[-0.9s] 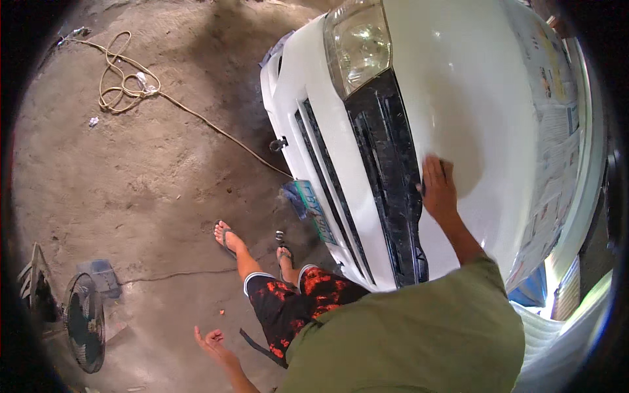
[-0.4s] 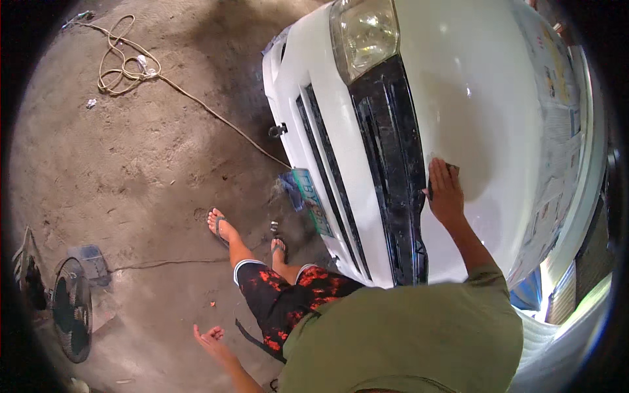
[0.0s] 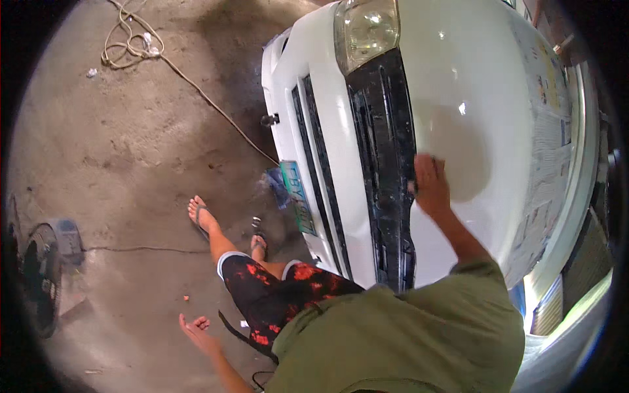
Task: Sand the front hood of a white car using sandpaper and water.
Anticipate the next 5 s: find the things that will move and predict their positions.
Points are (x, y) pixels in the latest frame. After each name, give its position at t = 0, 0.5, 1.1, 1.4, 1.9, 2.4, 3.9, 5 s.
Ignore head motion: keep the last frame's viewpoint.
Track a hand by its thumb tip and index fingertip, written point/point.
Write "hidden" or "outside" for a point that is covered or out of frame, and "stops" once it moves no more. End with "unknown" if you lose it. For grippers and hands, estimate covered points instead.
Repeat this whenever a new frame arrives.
dark sandpaper pad: (430, 170) (440, 149) (422, 26) (462, 47) (484, 40) (481, 13) (472, 38) hidden
left hand: (186, 324)/(181, 313) (199, 329)/(195, 321) (142, 254)/(142, 247) (119, 167)/(120, 166) outside unknown
right hand: (413, 176)/(419, 152) (422, 155)/(429, 127) (414, 43)/(421, 23) (435, 45)/(442, 26) (465, 32)/(483, 27) (461, 4)/(480, 7) (449, 21)/(466, 17) (103, 274)/(104, 279)

